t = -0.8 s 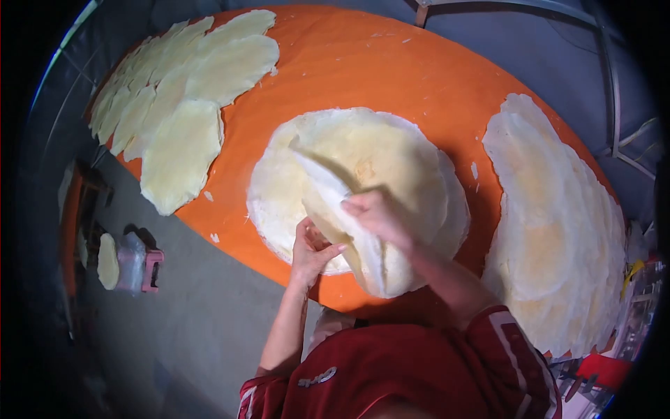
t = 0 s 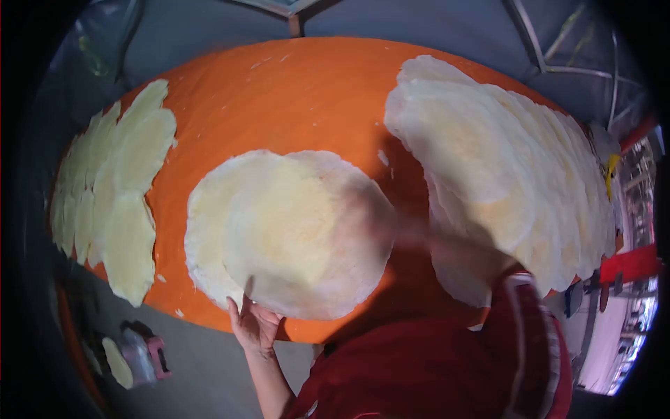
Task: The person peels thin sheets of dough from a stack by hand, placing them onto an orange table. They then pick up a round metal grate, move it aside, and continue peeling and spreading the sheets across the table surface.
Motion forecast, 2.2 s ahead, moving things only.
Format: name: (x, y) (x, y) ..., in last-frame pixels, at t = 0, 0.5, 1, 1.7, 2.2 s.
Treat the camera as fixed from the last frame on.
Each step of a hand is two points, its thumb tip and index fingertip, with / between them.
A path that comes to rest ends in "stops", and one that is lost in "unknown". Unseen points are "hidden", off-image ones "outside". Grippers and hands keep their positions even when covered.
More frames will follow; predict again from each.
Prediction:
thin round dough sheet: (309, 236) (384, 144) (353, 209) (353, 209) hidden
thin round dough sheet: hidden (253, 236) (237, 234) (247, 228) (419, 241)
left hand: (230, 296)/(255, 273) (219, 312)/(205, 304) (203, 297)/(200, 282) (186, 283)/(188, 272) (149, 301)/(164, 288)
right hand: (352, 230)/(352, 210) (476, 139)/(471, 135) (227, 304)/(217, 264) (256, 228)/(265, 231) (466, 265)/(473, 266)

